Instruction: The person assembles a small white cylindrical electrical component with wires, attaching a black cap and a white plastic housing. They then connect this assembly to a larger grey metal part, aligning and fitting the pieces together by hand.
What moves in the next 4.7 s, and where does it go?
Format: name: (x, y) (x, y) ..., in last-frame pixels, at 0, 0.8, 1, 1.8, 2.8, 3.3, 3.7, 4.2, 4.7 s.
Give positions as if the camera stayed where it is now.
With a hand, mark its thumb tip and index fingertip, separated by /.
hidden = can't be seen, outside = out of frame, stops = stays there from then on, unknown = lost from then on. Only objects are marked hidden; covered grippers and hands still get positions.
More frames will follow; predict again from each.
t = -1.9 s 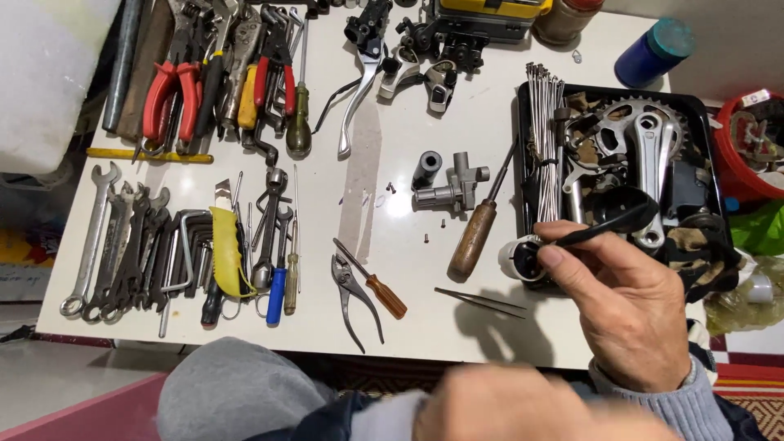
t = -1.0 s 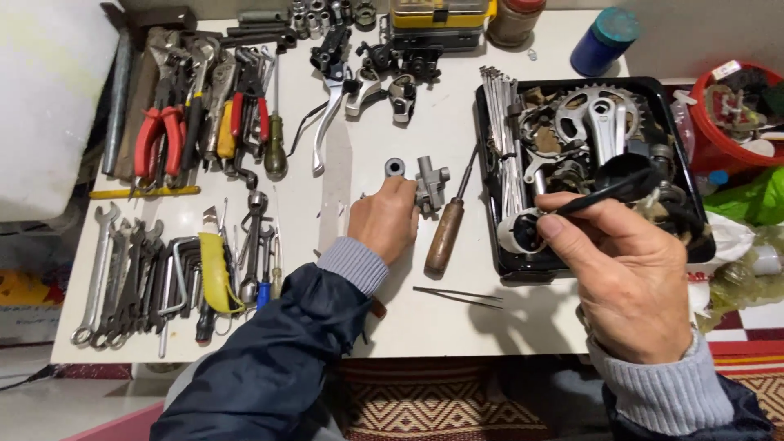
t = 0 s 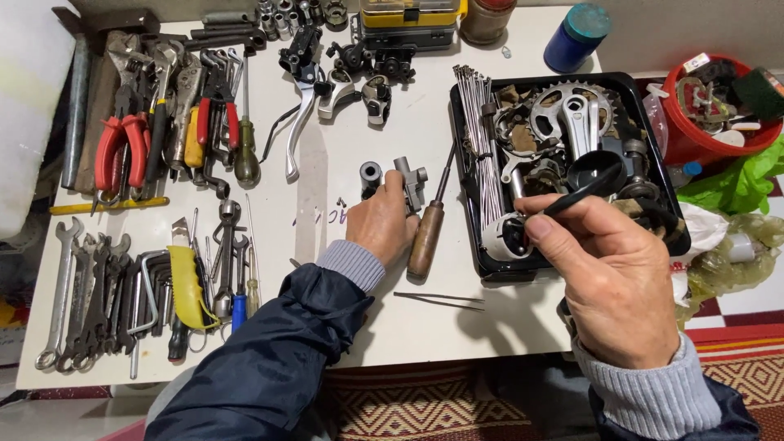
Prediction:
white cylindrical switch with wires and black cap: (507, 238) (527, 229) (550, 228) (490, 240) (523, 230) (522, 226) (528, 229) (514, 236) (511, 246)
grey metal lock housing: (409, 184) (411, 177) (429, 184) (418, 244) (413, 249) (413, 256) (416, 256) (418, 255) (426, 252)
left hand: (408, 215)/(396, 188) (428, 207)/(390, 159) (445, 222)/(405, 164) (454, 304)/(422, 217) (461, 303)/(420, 212) (464, 317)/(424, 208) (466, 316)/(423, 210) (468, 315)/(427, 213) (465, 315)/(430, 215)
right hand: (537, 229)/(526, 209) (569, 210)/(554, 206) (594, 204)/(576, 217) (538, 229)/(536, 225) (565, 208)/(543, 207) (556, 202)/(529, 203) (561, 206)/(541, 206) (564, 216)/(562, 226) (554, 230)/(589, 228)

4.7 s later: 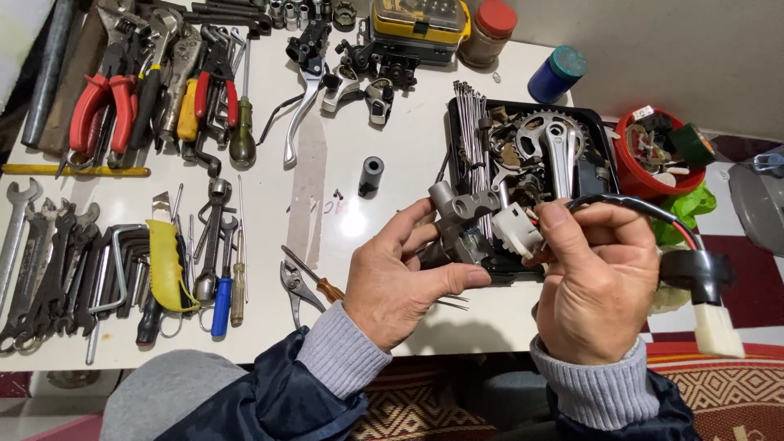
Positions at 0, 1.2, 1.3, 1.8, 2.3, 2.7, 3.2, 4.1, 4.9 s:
white cylindrical switch with wires and black cap: (518, 230) (490, 234) (491, 234) (494, 230) (483, 229) (484, 231) (486, 233) (483, 237) (515, 224)
left hand: (476, 288)/(440, 202) (480, 286)/(449, 213) (481, 287)/(451, 213) (481, 288)/(442, 201) (475, 286)/(438, 201) (476, 288)/(439, 201) (476, 288)/(440, 200) (474, 293)/(449, 205) (478, 292)/(435, 193)
right hand: (558, 217)/(584, 217) (520, 226)/(556, 235) (522, 226)/(559, 233) (529, 226)/(564, 233) (507, 243)/(544, 205) (492, 256)/(520, 206) (489, 253)/(507, 221) (493, 260)/(525, 210) (542, 238)/(562, 197)

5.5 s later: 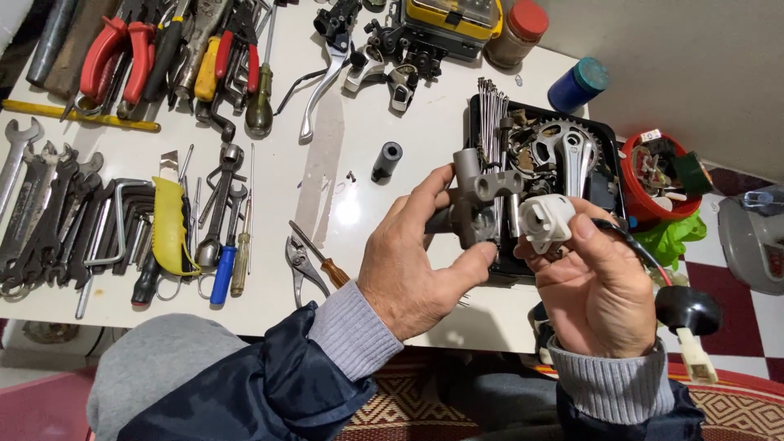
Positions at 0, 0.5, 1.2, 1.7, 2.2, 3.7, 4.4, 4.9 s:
white cylindrical switch with wires and black cap: (548, 220) (538, 226) (537, 228) (502, 238) (489, 237) (502, 228) (492, 228) (489, 228)
grey metal lock housing: (474, 200) (462, 195) (453, 205) (453, 207) (453, 205) (472, 205) stops
left hand: (481, 255)/(452, 167) (449, 230)/(466, 196) (439, 234)/(445, 182) (439, 236)/(449, 195) (444, 233)/(452, 189) (473, 260)/(456, 178) (478, 263)/(463, 184) (478, 264)/(461, 184)
right hand: (586, 228)/(570, 199) (575, 233)/(567, 204) (573, 241)/(569, 207) (525, 258)/(540, 218) (497, 260)/(528, 219) (505, 256)/(550, 224) (495, 249)/(535, 215) (491, 249)/(529, 214)

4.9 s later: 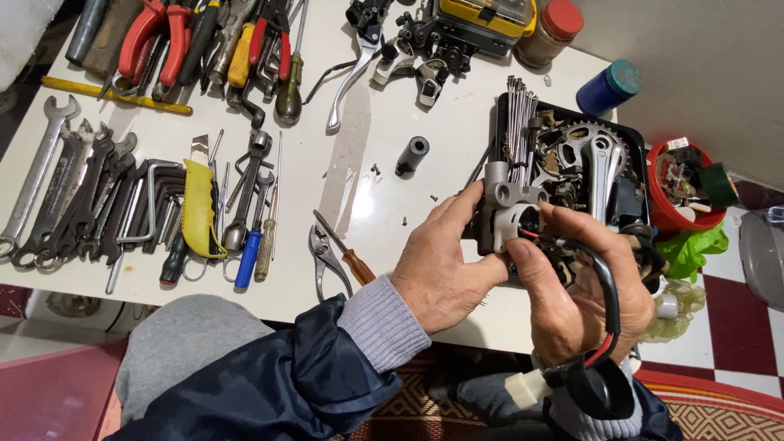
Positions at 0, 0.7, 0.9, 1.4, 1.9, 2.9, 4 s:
white cylindrical switch with wires and black cap: (516, 227) (519, 227) (519, 226) (517, 226) (517, 228) (519, 229) (560, 227)
left hand: (501, 263)/(487, 181) (503, 261)/(492, 185) (498, 262)/(491, 184) (504, 261)/(488, 183) (499, 260)/(490, 180) (502, 263)/(499, 197) (510, 258)/(468, 169)
right hand: (516, 248)/(560, 214) (521, 248)/(567, 213) (525, 247)/(567, 213) (520, 247)/(566, 214) (520, 249)/(566, 213) (526, 251)/(574, 207) (595, 235)/(594, 201)

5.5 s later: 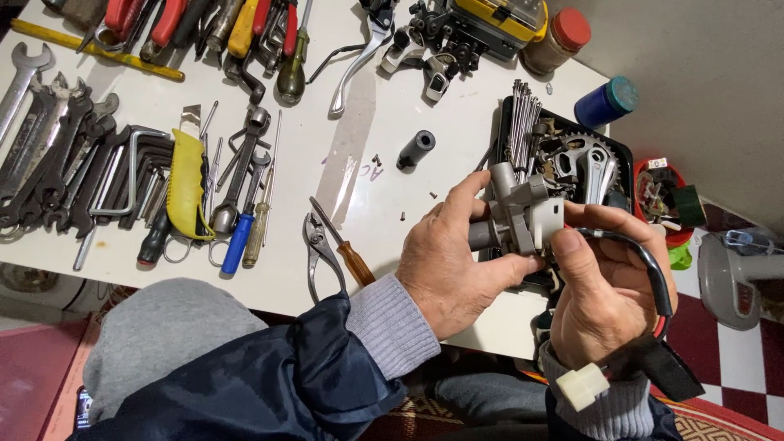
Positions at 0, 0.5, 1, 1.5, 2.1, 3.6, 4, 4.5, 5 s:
white cylindrical switch with wires and black cap: (549, 222) (545, 226) (548, 225) (550, 227) (556, 230) (558, 230) (563, 229) (565, 225) (554, 230)
right hand: (561, 238)/(601, 210) (563, 242)/(596, 210) (568, 240)/(597, 209) (569, 241)/(602, 209) (582, 243)/(604, 212) (578, 241)/(608, 212) (588, 240)/(605, 216) (583, 242)/(620, 216) (572, 239)/(608, 214)

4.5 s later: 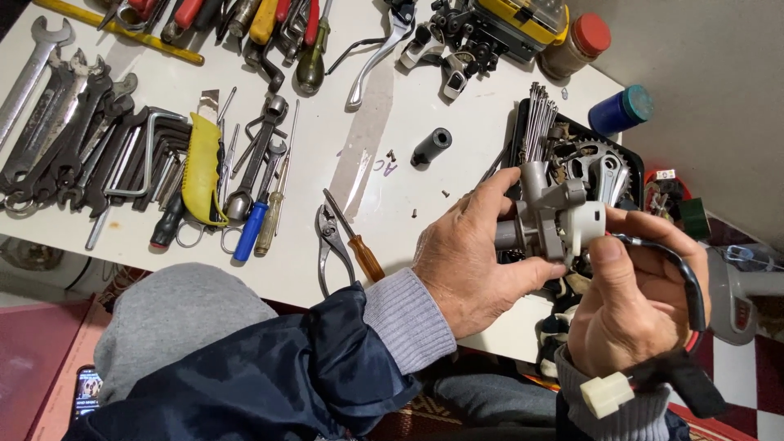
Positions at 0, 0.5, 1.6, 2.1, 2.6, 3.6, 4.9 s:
white cylindrical switch with wires and black cap: (586, 228) (574, 232) (576, 232) (577, 234) (583, 236) (606, 235) (623, 284)
grey metal lock housing: (541, 213) (537, 214) (541, 214) (540, 216) (544, 216) (544, 209) (574, 221)
left hand: (552, 273)/(513, 168) (547, 273)/(506, 161) (548, 274)/(511, 160) (552, 278)/(517, 163) (557, 284)/(519, 162) (565, 271)/(523, 145) (553, 267)/(537, 215)
right hand: (604, 246)/(642, 221) (592, 242)/(631, 218) (596, 249)/(638, 224) (594, 257)/(642, 220) (606, 256)/(648, 216) (642, 252)/(652, 213) (559, 309)/(560, 222)

